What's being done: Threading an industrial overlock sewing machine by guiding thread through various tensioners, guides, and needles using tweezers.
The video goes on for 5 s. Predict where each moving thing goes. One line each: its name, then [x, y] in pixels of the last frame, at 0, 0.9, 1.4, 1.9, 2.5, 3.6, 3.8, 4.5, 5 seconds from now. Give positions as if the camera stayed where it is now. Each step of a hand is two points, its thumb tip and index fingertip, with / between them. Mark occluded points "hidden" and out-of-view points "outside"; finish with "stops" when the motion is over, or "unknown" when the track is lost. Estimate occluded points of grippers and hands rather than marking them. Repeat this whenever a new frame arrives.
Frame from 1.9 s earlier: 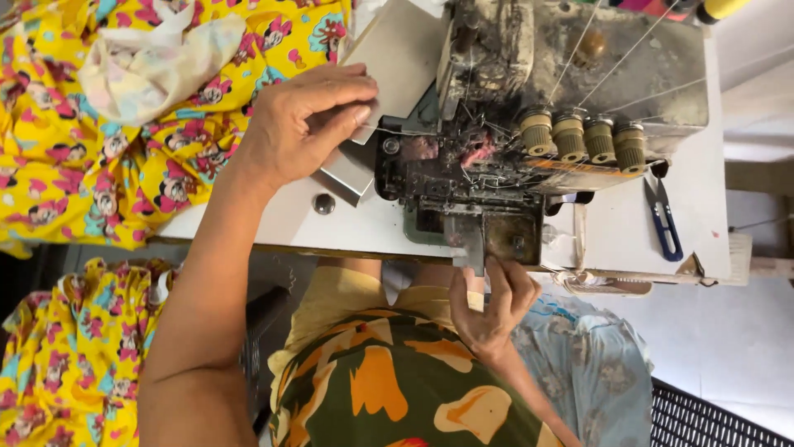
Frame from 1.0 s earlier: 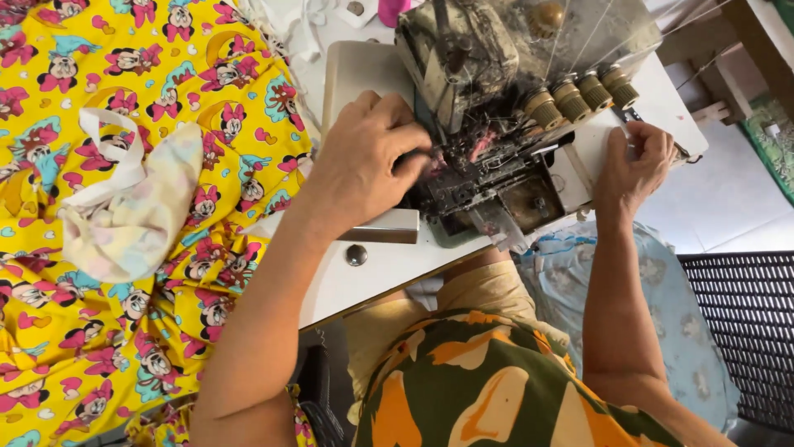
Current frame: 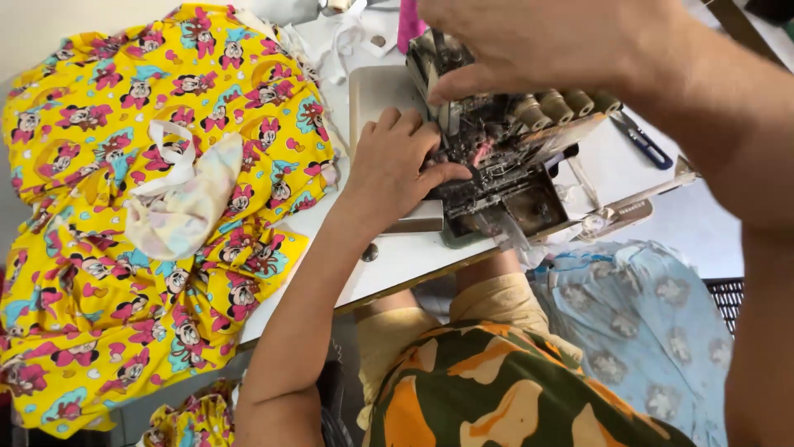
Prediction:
left hand: [468, 173]/[427, 160] [476, 153]/[453, 150] [472, 151]/[459, 159] [474, 149]/[464, 154] [472, 147]/[463, 151] [475, 152]/[468, 160] [477, 153]/[468, 160] [472, 156]/[460, 170] [467, 153]/[453, 169]
right hand: [436, 99]/[457, 31] [461, 90]/[496, 34] [459, 98]/[509, 44] [470, 77]/[496, 33] [472, 75]/[496, 9] [464, 82]/[500, 47] [466, 84]/[500, 50] [465, 98]/[481, 59] [457, 95]/[501, 52]

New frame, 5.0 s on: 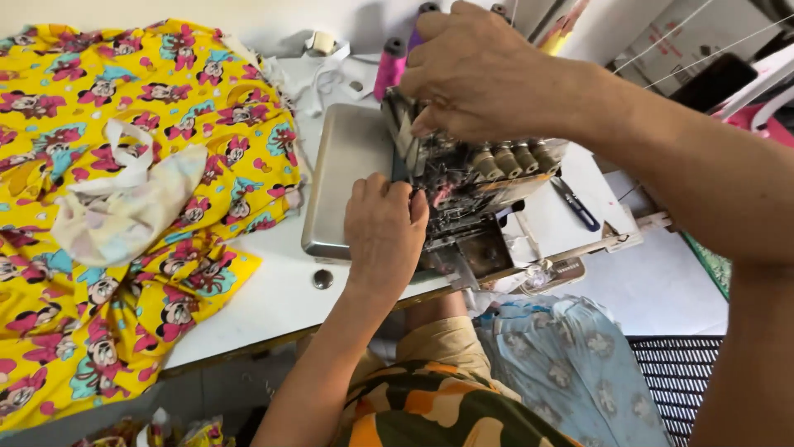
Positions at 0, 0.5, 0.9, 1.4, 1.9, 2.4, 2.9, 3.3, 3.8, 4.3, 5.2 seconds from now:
left hand: [418, 193]/[404, 206] [415, 192]/[402, 199] [420, 191]/[401, 196] [424, 191]/[409, 195] [435, 193]/[425, 197] [433, 193]/[422, 197] [428, 195]/[420, 207] [429, 194]/[423, 201] [424, 196]/[418, 203] [425, 196]/[420, 197] [422, 203]/[409, 207]
right hand: [412, 139]/[452, 108] [413, 131]/[457, 106] [412, 131]/[406, 83] [424, 126]/[422, 100] [443, 135]/[444, 91] [427, 133]/[433, 90] [454, 102]/[454, 95] [450, 101]/[450, 101] [468, 110]/[458, 100] [431, 128]/[431, 100] [419, 130]/[433, 112]

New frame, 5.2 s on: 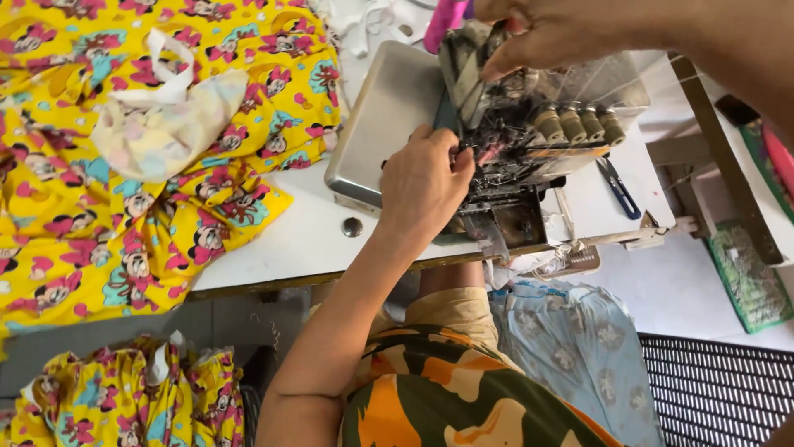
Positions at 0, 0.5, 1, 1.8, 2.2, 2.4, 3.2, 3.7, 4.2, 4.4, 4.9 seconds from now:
long metal tweezers: hidden hidden hidden hidden hidden hidden outside [725, 51] [630, 180] [595, 227] [502, 224]
dark metal presser foot arm: hidden hidden hidden [412, 66] [452, 56] [451, 55] [447, 54] [438, 56] [409, 65] [417, 66] hidden
left hand: [468, 155]/[453, 158] [471, 155]/[455, 158] [439, 150]/[430, 151] [373, 86]/[366, 64] [418, 84]/[414, 58] [419, 87]/[416, 57] [414, 92]/[405, 58] [406, 99]/[394, 63] [378, 108]/[372, 76] [388, 111]/[380, 73] [416, 116]/[409, 94]
right hand: [483, 71]/[500, 54] [477, 82]/[531, 51] [482, 80]/[529, 63] unknown

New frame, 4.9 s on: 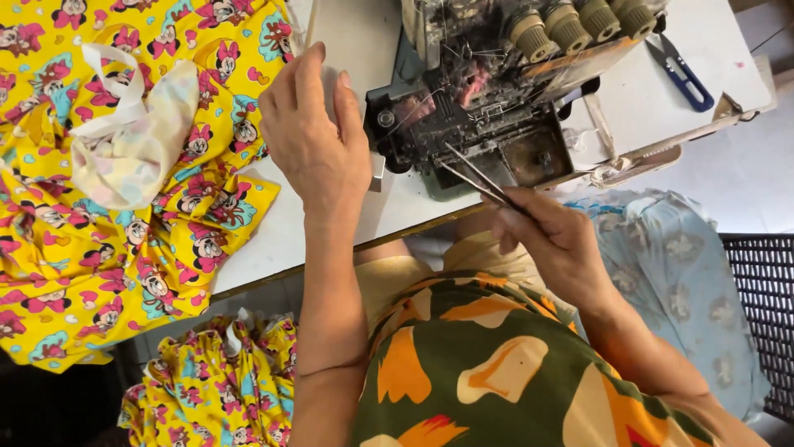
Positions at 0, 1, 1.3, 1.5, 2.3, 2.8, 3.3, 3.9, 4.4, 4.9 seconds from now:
long metal tweezers: [481, 181] [457, 137] [428, 186] [412, 226] [742, 44] [699, 86] [526, 135] [520, 121] [553, 134] [529, 129]
white sewing thread: [404, 120] [410, 113] [406, 129] [420, 113] [406, 84] [391, 93] [389, 103] [392, 102] stops
left hand: [339, 77]/[321, 50] [343, 77]/[329, 52] [391, 83]/[390, 77] [425, 117]/[426, 110] [422, 75]/[412, 81] [438, 64]/[448, 66] [441, 63]/[449, 63] [430, 63]/[442, 63] stops
right hand: [506, 218]/[493, 204] [477, 173]/[473, 182] [454, 217]/[443, 191] [445, 246]/[442, 241] [704, 40]/[696, 42] [673, 108]/[680, 93] [552, 159]/[553, 145] [544, 142]/[547, 141] [569, 170]/[567, 161] [541, 148]/[550, 166]

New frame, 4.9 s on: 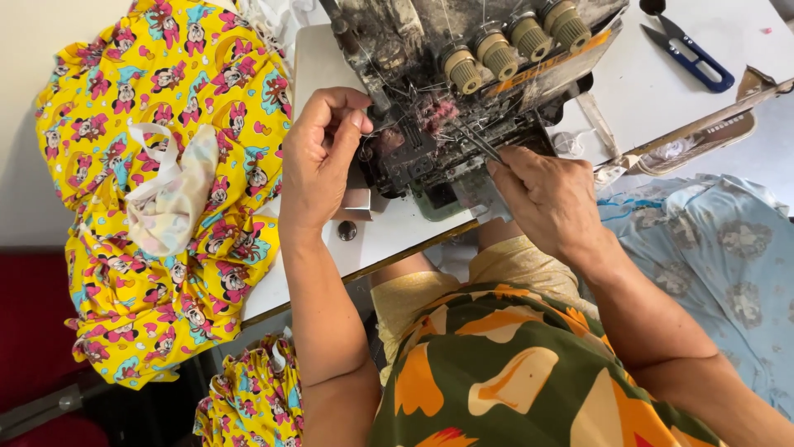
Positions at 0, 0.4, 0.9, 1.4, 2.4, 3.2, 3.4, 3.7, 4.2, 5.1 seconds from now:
long metal tweezers: [484, 147] [492, 176] [508, 210] [487, 128] [479, 120] [488, 205] [510, 209] [753, 89] [712, 22] outside
pink lint clump: [443, 114] [453, 153] hidden hidden hidden hidden hidden hidden hidden hidden
left hand: [355, 113]/[367, 106] [353, 115]/[365, 106] [358, 112]/[371, 107] [353, 114]/[365, 107] [350, 118]/[360, 108] [443, 205]/[458, 188] [458, 200]/[474, 188] [448, 214]/[459, 204] [397, 153]/[398, 132] [368, 144]/[371, 138]
right hand: [496, 164]/[510, 180] [508, 197]/[505, 188] [525, 209]/[520, 209] [513, 133]/[513, 124] [524, 125]/[518, 123] [516, 219]/[520, 217] [546, 217]/[537, 217] [704, 110]/[714, 102] outside/[640, 0] [614, 10]/outside

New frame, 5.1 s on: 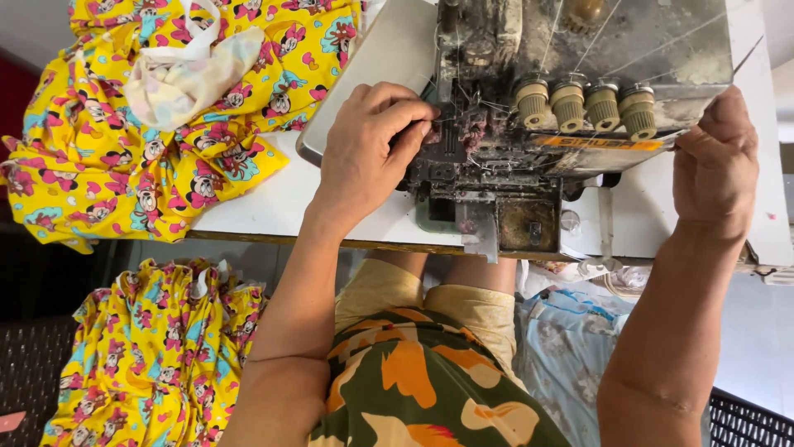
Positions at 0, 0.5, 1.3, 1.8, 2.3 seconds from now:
white sewing thread: [442, 119] [410, 111] [383, 105] [398, 113] [391, 117]
left hand: [425, 122]/[430, 118] [390, 133]/[398, 133] [382, 141]/[383, 146] [380, 139]/[376, 155] [390, 143]/[359, 159]
right hand: [681, 129]/[686, 100] [655, 108]/[663, 89] [666, 97]/[656, 99] [664, 96]/[656, 103] [672, 96]/[666, 105]

